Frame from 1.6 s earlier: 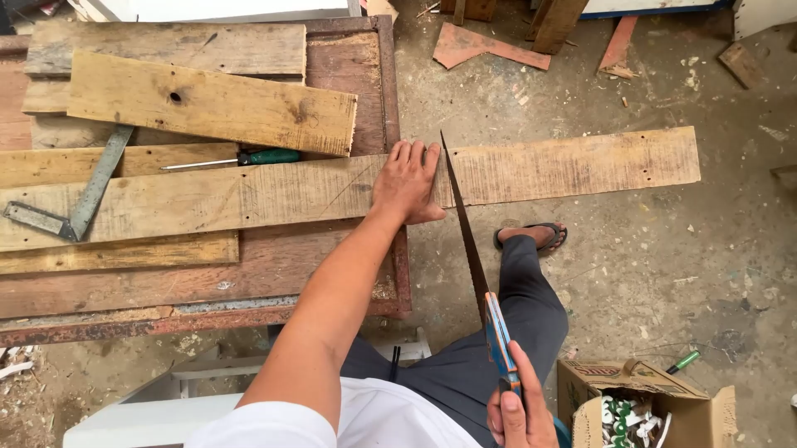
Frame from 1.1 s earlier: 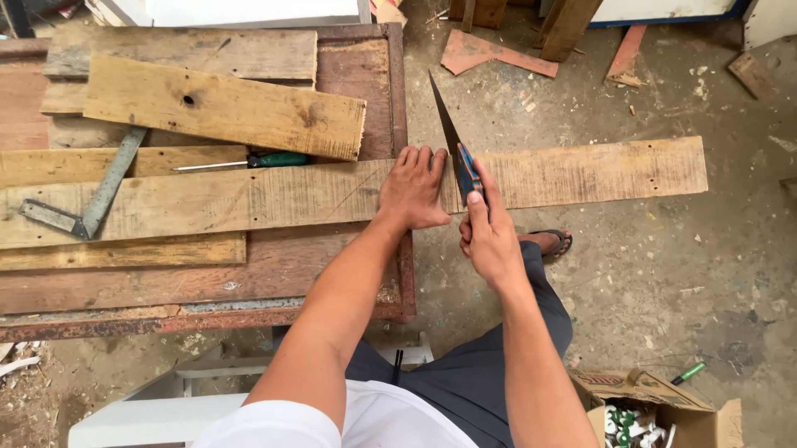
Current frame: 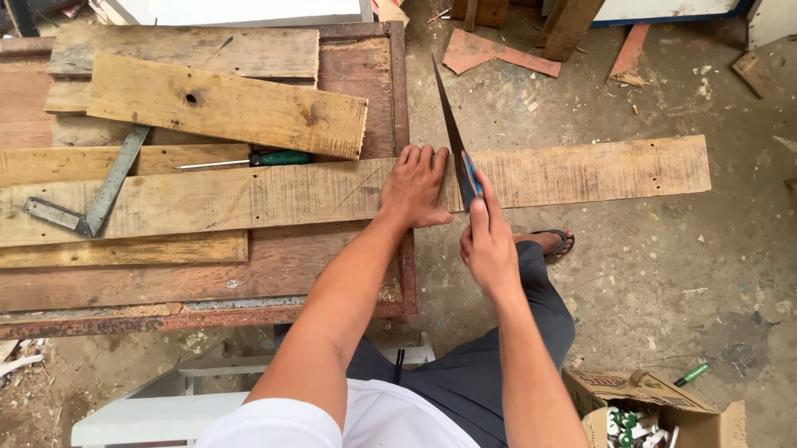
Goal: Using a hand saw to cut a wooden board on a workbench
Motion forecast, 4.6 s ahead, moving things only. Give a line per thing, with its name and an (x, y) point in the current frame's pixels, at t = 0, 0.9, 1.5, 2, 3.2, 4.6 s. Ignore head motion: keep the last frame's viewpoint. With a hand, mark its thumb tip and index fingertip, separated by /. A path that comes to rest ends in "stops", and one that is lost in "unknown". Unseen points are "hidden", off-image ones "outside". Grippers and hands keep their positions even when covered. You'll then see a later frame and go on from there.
hand saw with blue and orange handle: (458, 156) (479, 279) (458, 157) (476, 274) (462, 177) (461, 188)
right hand: (480, 203)/(472, 176) (501, 366)/(502, 328) (468, 226)/(471, 193) (493, 357)/(499, 324) (476, 252)/(478, 221) (472, 276)/(477, 245)

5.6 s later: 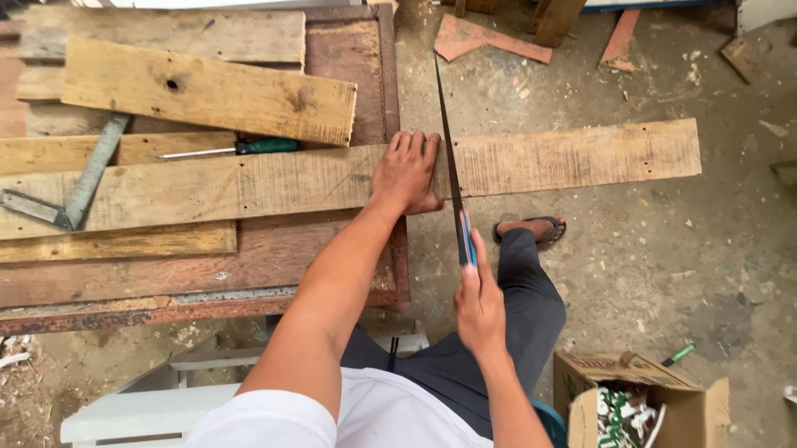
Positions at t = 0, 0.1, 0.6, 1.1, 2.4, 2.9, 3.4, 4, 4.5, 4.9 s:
hand saw with blue and orange handle: (456, 195) (462, 238) (447, 130) (450, 133) (454, 163) (460, 232) (450, 156) (453, 174) (457, 218) (458, 223)
right hand: (470, 268)/(474, 233) (477, 323)/(483, 285) (462, 182)/(461, 151) (468, 196)/(468, 166) (469, 242)/(472, 211) (471, 316)/(478, 282) (464, 221)/(466, 191) (464, 249)/(467, 219) (467, 289)/(469, 261) (471, 299)/(473, 270)

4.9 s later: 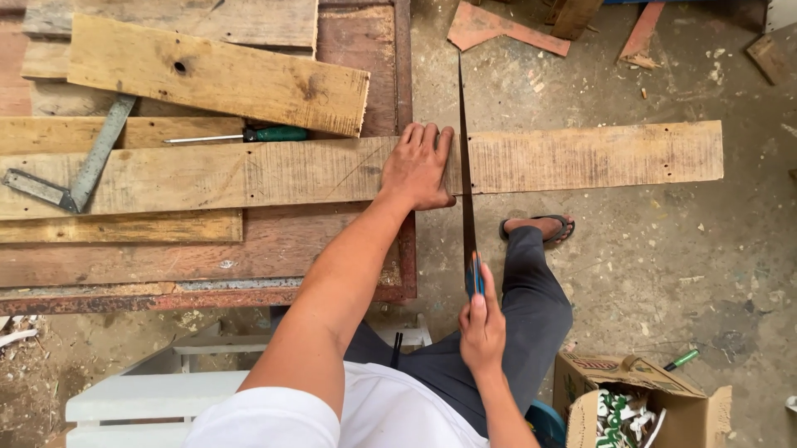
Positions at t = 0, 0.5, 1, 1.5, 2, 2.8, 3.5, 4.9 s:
hand saw with blue and orange handle: (468, 221) (467, 159) (472, 239) (466, 141) (473, 199) (464, 130) (476, 258) (468, 180)
right hand: (479, 300)/(481, 270) (481, 222)/(482, 193) (484, 307)/(487, 273) (486, 167)/(492, 138) (498, 287)/(495, 248) (478, 173)/(476, 143) (492, 357)/(496, 321) (474, 251)/(477, 222)

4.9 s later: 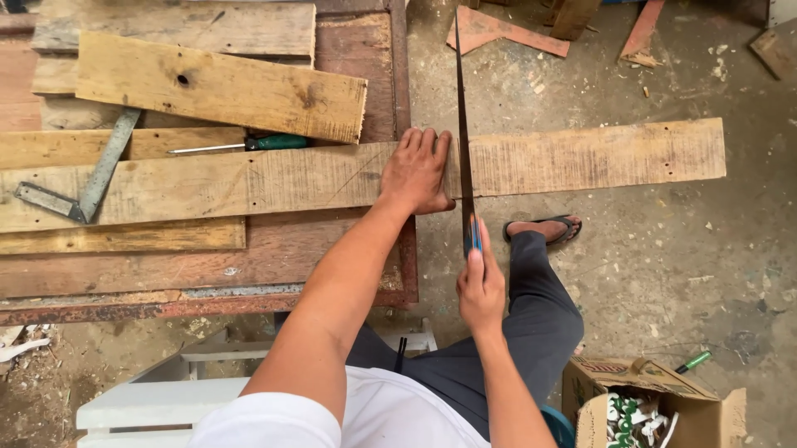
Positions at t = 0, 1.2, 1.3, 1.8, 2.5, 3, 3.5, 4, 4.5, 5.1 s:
hand saw with blue and orange handle: (467, 183) (462, 138) (462, 142) (469, 198) (463, 144) (464, 159) (468, 213) (470, 243) (467, 167) (471, 252)
left hand: (452, 204)/(447, 137) (449, 205)/(447, 136) (445, 205)/(444, 136) (449, 206)/(446, 136) (454, 212)/(447, 137) (449, 222)/(449, 148) (452, 217)/(449, 148) (456, 217)/(449, 143) (454, 214)/(449, 147) (446, 214)/(446, 149)
right hand: (475, 254)/(477, 224) (472, 182)/(470, 163) (475, 178)/(473, 159) (482, 276)/(485, 239) (476, 205)/(478, 177) (473, 218)/(475, 188) (479, 283)/(479, 249) (479, 314)/(485, 279) (479, 234)/(484, 201) (484, 333)/(480, 300)

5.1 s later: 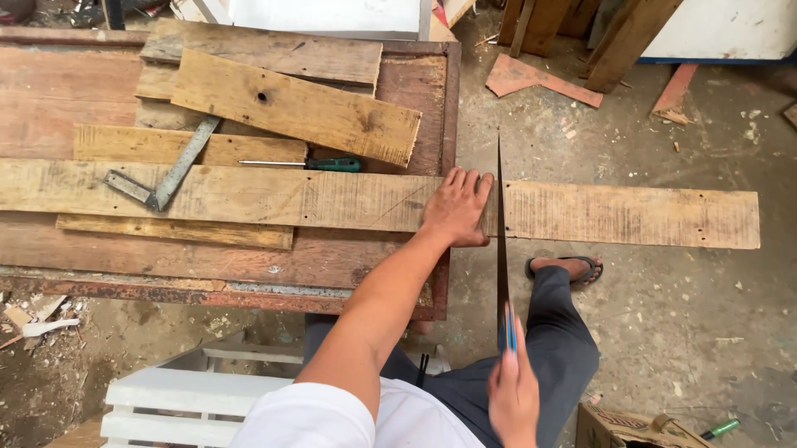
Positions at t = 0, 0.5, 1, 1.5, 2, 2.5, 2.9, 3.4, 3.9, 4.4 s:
hand saw with blue and orange handle: (503, 276) (500, 188) (505, 294) (505, 204) (504, 298) (507, 200) (507, 244) (510, 253) (508, 224) (511, 248)
right hand: (511, 355)/(508, 324) (512, 245)/(519, 218) (512, 383)/(523, 349) (503, 283)/(514, 250) (512, 381)/(518, 346) (506, 263)/(511, 236) (511, 315)/(513, 281) (519, 330)/(519, 299) (512, 293)/(513, 267) (521, 317)/(523, 284)

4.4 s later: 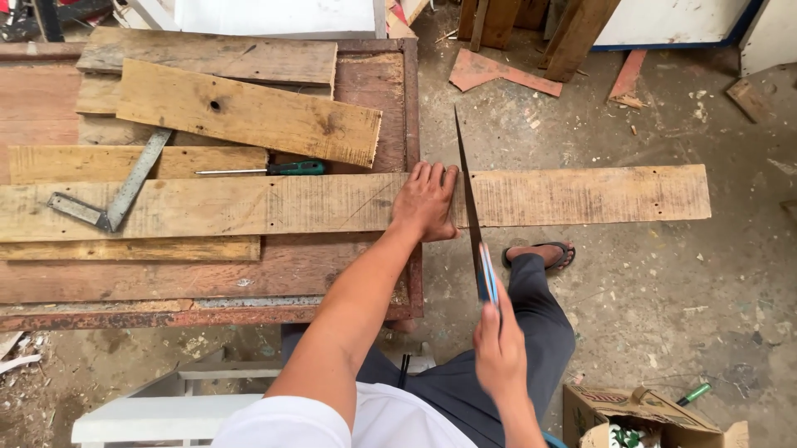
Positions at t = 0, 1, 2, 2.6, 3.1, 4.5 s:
hand saw with blue and orange handle: (477, 239) (474, 248) (471, 207) (470, 226) (475, 267) (484, 274)
right hand: (491, 307)/(492, 274) (481, 322)/(484, 294) (479, 284)/(458, 295) (477, 303)/(479, 274) (487, 339)/(487, 315) (499, 372)/(508, 337)

